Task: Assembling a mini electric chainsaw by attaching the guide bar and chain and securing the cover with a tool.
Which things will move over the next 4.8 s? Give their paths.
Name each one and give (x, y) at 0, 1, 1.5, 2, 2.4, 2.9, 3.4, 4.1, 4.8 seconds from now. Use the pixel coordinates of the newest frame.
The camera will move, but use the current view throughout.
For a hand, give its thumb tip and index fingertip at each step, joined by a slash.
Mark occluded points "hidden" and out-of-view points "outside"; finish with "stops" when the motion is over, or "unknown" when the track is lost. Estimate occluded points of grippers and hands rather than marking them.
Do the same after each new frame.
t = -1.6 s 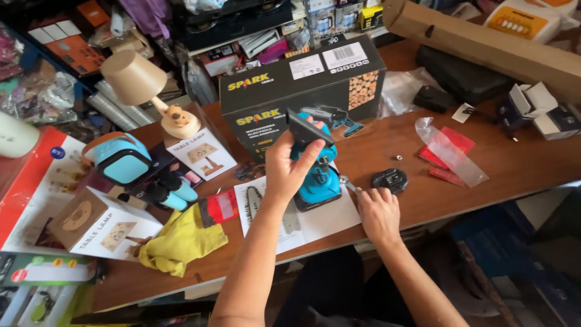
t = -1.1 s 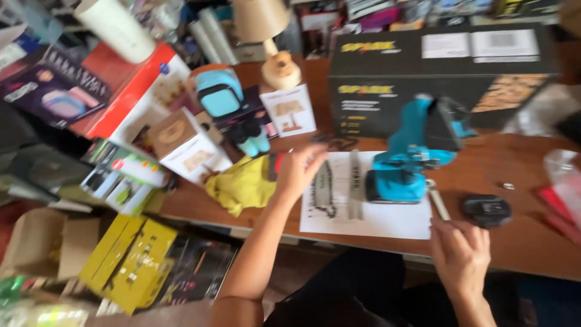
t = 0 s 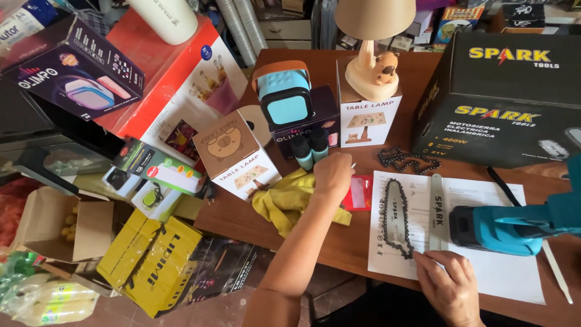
teal mini electric chainsaw: (540, 218) (540, 218) (540, 218) (576, 222) (532, 200) (542, 187) (525, 203) (530, 221) (542, 224)
small thin screwdriver: (353, 165) (475, 244) outside outside outside outside outside outside outside
left hand: (350, 170)/(345, 173) (454, 220)/(455, 220) outside/(574, 294) outside outside outside outside outside/(577, 144) outside
right hand: (419, 263)/(418, 254) (510, 296)/(527, 286) outside outside outside outside outside outside outside

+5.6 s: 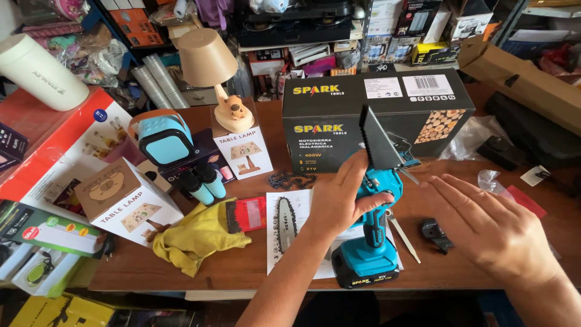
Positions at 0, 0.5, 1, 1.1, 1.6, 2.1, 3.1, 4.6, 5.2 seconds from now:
teal mini electric chainsaw: (374, 207) (380, 212) (380, 210) (380, 210) (384, 209) (388, 212) (391, 211) stops
small thin screwdriver: (418, 182) (424, 185) (424, 183) (424, 182) (439, 185) (441, 181) (430, 177) (432, 165) (432, 170)
left hand: (392, 194)/(367, 154) (402, 199)/(380, 163) (403, 198)/(380, 163) (402, 197)/(379, 163) (409, 196)/(384, 160) (414, 198)/(389, 162) (408, 193)/(393, 164) (416, 186)/(400, 157) (415, 187)/(399, 157)
right hand: (444, 197)/(425, 185) (448, 207)/(438, 191) (441, 205)/(436, 185) (452, 196)/(440, 184) (482, 203)/(471, 219) (445, 191)/(441, 168) (464, 173)/(463, 179) (461, 165)/(458, 180) (442, 174)/(427, 165)

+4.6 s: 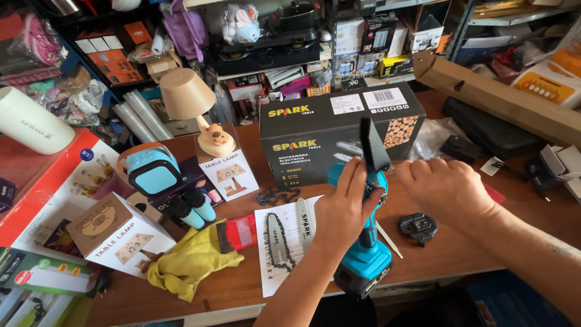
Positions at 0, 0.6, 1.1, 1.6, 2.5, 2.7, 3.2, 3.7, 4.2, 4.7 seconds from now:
teal mini electric chainsaw: (368, 211) (367, 211) (369, 212) (368, 211) (369, 213) (369, 211) (369, 207) (366, 209) (366, 207) (352, 206)
small thin screwdriver: (394, 168) (396, 172) (398, 172) (392, 171) (396, 173) (393, 172) (409, 180) (414, 184) (413, 186) (425, 197)
left hand: (382, 187)/(364, 164) (381, 188)/(364, 164) (383, 189)/(365, 166) (382, 188)/(363, 164) (382, 192)/(365, 166) (381, 189)/(364, 165) (373, 196)/(348, 167) (374, 204)/(349, 175) (374, 200)/(348, 174) (348, 191)/(321, 174)
right hand: (418, 165)/(417, 178) (403, 175)/(392, 168) (403, 180)/(400, 168) (417, 163)/(408, 162) (410, 168)/(415, 169) (406, 168)/(403, 161) (416, 188)/(407, 183) (410, 183)/(424, 186) (409, 185)/(419, 183) (438, 207)/(430, 220)

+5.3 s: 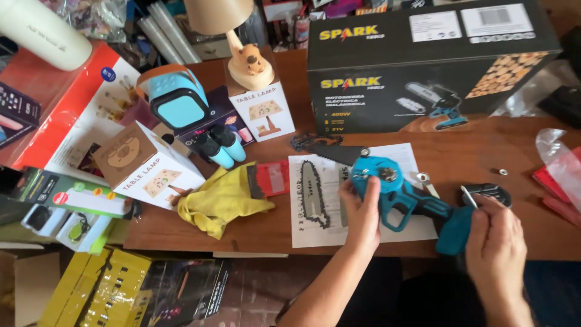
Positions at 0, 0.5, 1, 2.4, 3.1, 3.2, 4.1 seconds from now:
teal mini electric chainsaw: (404, 195) (408, 181) (399, 170) (399, 176) (399, 177) (397, 176) (389, 178)
small thin screwdriver: (472, 200) (473, 178) (444, 179) (374, 135) (374, 139) (375, 139) hidden
left hand: (372, 180)/(357, 177) (380, 202)/(376, 187) (344, 155)/(344, 137) (371, 140)/(378, 133) (372, 144)/(374, 134) (372, 143)/(374, 134) (368, 141)/(370, 144)
right hand: (482, 214)/(479, 203) (481, 186)/(475, 174) (451, 183)/(450, 171) (377, 129)/(374, 123) (374, 130)/(384, 125) (378, 130)/(381, 129) (376, 128)/(376, 129)

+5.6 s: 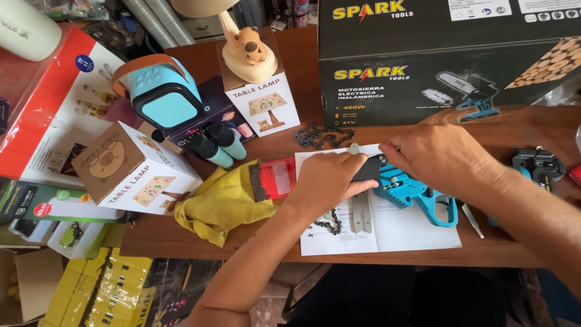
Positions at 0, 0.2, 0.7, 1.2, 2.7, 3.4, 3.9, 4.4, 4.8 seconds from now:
small thin screwdriver: hidden hidden (403, 150) (392, 156) hidden hidden (424, 158) (425, 179) (415, 178)
left hand: (378, 185)/(356, 163) (374, 184)/(359, 161) (361, 178)/(369, 151) (366, 192)/(370, 159) (392, 158)/(395, 152) (396, 164)/(398, 155) (377, 171)/(376, 153) (365, 185)/(366, 163) (374, 187)/(372, 173)
right hand: (387, 145)/(417, 158) (393, 158)/(410, 158) (395, 157)/(424, 162) (393, 156)/(423, 165) (389, 155)/(417, 164) (443, 143)/(441, 175) (435, 164)/(432, 159) (445, 185)/(432, 172) (434, 183)/(423, 172)

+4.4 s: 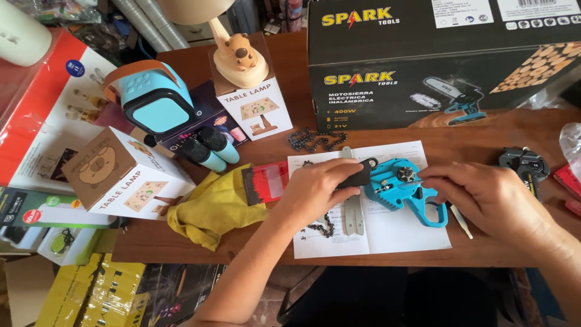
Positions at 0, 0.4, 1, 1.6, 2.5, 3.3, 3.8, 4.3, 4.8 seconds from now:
teal mini electric chainsaw: (422, 190) (418, 192) (423, 191) (427, 190) (427, 190) (436, 189) (440, 188) (430, 184) (415, 165)
small thin screwdriver: (418, 182) (407, 181) (387, 163) (388, 161) (390, 159) (396, 159) (400, 158) (396, 156) (392, 154)
left hand: (359, 188)/(360, 166) (368, 190)/(366, 176) (366, 188)/(365, 171) (365, 193)/(357, 165) (372, 189)/(367, 162) (371, 192)/(371, 164) (370, 188)/(365, 170) (373, 195)/(386, 151) (347, 171)/(355, 169)
right hand: (437, 187)/(425, 175) (427, 186)/(416, 174) (398, 161)/(393, 155) (399, 164)/(388, 156) (436, 152)/(401, 153) (438, 151)/(416, 158) (443, 150)/(415, 158) (431, 152)/(390, 144) (428, 160)/(404, 144)

